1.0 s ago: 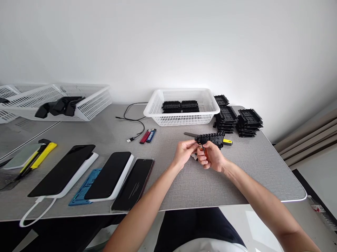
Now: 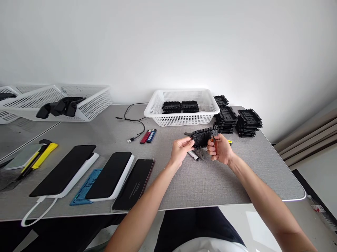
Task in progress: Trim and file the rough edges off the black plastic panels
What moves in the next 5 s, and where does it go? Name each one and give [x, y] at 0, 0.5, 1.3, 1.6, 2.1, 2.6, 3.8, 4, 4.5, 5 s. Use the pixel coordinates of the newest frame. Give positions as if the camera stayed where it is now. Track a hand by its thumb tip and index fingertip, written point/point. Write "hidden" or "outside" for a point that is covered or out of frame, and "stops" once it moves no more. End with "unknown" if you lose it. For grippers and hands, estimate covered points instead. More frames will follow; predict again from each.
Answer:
black plastic panel: [204, 137] [208, 139] [199, 144] [197, 141] [205, 137] [207, 139] [193, 140] [190, 146] [193, 140] [198, 138]
orange deburring tool: [216, 146] [206, 152] [219, 134] [222, 133] [208, 148] [209, 148] [215, 140] [211, 148] [215, 141] [217, 141]
left hand: [196, 141]/[194, 138] [199, 144]/[199, 142] [196, 139]/[198, 136] [192, 137]/[194, 133] [199, 143]/[202, 139] [202, 145]/[204, 142] [187, 139]/[187, 137] [184, 137]/[183, 136] [186, 135]/[186, 131] [193, 138]/[191, 138]
right hand: [213, 138]/[214, 144] [202, 144]/[204, 152] [209, 137]/[215, 138] [213, 134]/[218, 138] [206, 141]/[206, 150] [208, 142]/[208, 149] [210, 135]/[212, 144] [204, 137]/[206, 143] [205, 142]/[213, 141] [207, 139]/[216, 142]

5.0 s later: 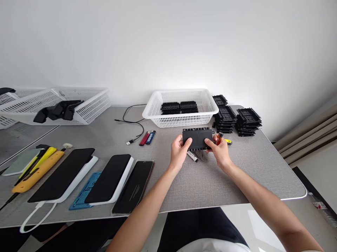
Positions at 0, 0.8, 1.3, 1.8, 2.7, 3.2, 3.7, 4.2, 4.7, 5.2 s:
black plastic panel: [197, 139] [199, 134] [201, 134] [206, 136] [199, 132] [200, 133] [200, 133] [185, 129] [184, 128] [190, 133]
orange deburring tool: [216, 141] [211, 145] [207, 148] [205, 154] [211, 147] [211, 148] [211, 148] [211, 136] [206, 147] [210, 151]
metal file with yellow and black handle: [227, 141] [227, 141] [227, 141] [227, 141] [227, 141] [227, 141] [227, 141] [227, 141] [227, 141] [208, 139]
left hand: [192, 139]/[190, 139] [193, 140]/[192, 134] [194, 141]/[194, 134] [198, 144]/[200, 136] [193, 140]/[192, 133] [193, 140]/[192, 132] [193, 140]/[192, 133] [182, 136]/[179, 132] [181, 135]/[177, 131] [183, 140]/[180, 137]

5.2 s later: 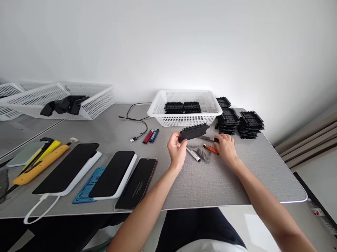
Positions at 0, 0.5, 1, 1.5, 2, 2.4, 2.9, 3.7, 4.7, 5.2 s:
black plastic panel: [194, 132] [189, 136] [197, 142] [202, 141] [197, 141] [200, 143] [199, 143] [198, 142] [195, 141] [195, 141]
metal file with yellow and black handle: [212, 139] [215, 140] [217, 131] [228, 127] [216, 136] [213, 142] [216, 141] [214, 140] [220, 136] [220, 134]
left hand: [186, 139]/[184, 137] [180, 139]/[179, 145] [186, 140]/[186, 145] [197, 140]/[197, 138] [194, 138]/[192, 138] [197, 141]/[195, 141] [197, 140]/[194, 139] [195, 140]/[193, 138] stops
right hand: [216, 142]/[215, 137] [218, 142]/[216, 145] [211, 139]/[214, 144] [213, 137]/[216, 140] [215, 136]/[218, 146] [206, 141]/[217, 149] [208, 140]/[219, 147] [209, 139]/[219, 146] [214, 135]/[224, 145] [216, 134]/[225, 144]

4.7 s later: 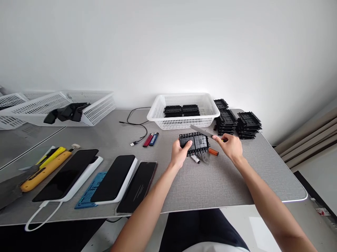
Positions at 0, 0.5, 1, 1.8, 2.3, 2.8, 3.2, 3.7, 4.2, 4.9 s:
black plastic panel: [194, 143] [194, 143] [195, 143] [197, 146] [201, 150] [200, 150] [194, 142] [205, 153] [198, 152] [198, 152]
metal file with yellow and black handle: [213, 137] [213, 135] [214, 135] [204, 141] [214, 132] [214, 133] [212, 140] [220, 136] [206, 145] [207, 149]
left hand: [193, 141]/[191, 139] [192, 141]/[190, 139] [193, 141]/[191, 139] [195, 143]/[193, 142] [200, 144]/[197, 143] [192, 140]/[194, 140] [184, 137]/[184, 140] [202, 147]/[201, 143] [195, 143]/[195, 143] [195, 143]/[195, 142]
right hand: [212, 137]/[223, 146] [214, 135]/[223, 145] [214, 135]/[223, 145] [206, 140]/[216, 148] [206, 141]/[214, 144] [209, 139]/[212, 142] [205, 145]/[209, 147] [210, 138]/[213, 142] [203, 147]/[209, 155] [203, 146]/[210, 158]

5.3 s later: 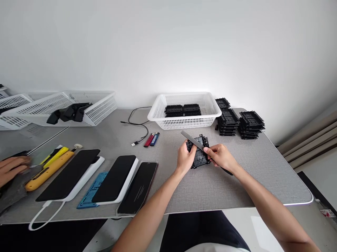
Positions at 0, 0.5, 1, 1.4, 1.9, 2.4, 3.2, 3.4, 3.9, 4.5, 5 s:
black plastic panel: [199, 152] [197, 151] [197, 152] [197, 151] [197, 150] [196, 149] [198, 152] [199, 152] [194, 148] [200, 146] [196, 141]
metal file with yellow and black handle: [205, 150] [203, 149] [204, 150] [207, 148] [208, 148] [206, 148] [211, 146] [211, 145] [213, 145] [217, 139] [216, 136]
left hand: [197, 143]/[196, 142] [196, 142]/[195, 142] [195, 142]/[195, 140] [193, 142]/[193, 142] [193, 142]/[192, 142] [192, 141]/[192, 142] [192, 143]/[195, 136] [192, 143]/[195, 135] [185, 141]/[180, 141] [197, 144]/[194, 141] [193, 142]/[188, 139]
right hand: [203, 148]/[211, 160] [203, 148]/[210, 160] [203, 148]/[210, 160] [205, 145]/[212, 159] [206, 145]/[213, 159] [206, 145]/[213, 158] [202, 150]/[207, 151] [203, 150]/[207, 150] [204, 148]/[206, 146] [211, 141]/[210, 137] [216, 137]/[213, 140]

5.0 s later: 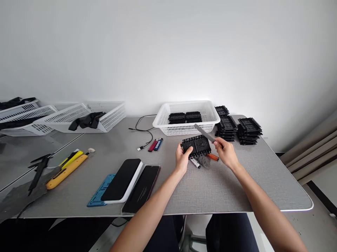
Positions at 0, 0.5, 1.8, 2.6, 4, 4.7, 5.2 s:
metal file with yellow and black handle: [214, 141] [209, 153] [215, 148] [219, 144] [219, 142] [209, 150] [212, 150]
left hand: [193, 147]/[188, 144] [195, 149]/[191, 145] [194, 148]/[189, 145] [193, 148]/[188, 144] [193, 145]/[194, 141] [199, 151]/[195, 145] [199, 152]/[195, 147]
right hand: [214, 142]/[212, 145] [205, 150]/[214, 154] [211, 144]/[220, 150] [215, 141]/[222, 148] [211, 144]/[213, 138] [207, 148]/[209, 154] [209, 148]/[210, 153]

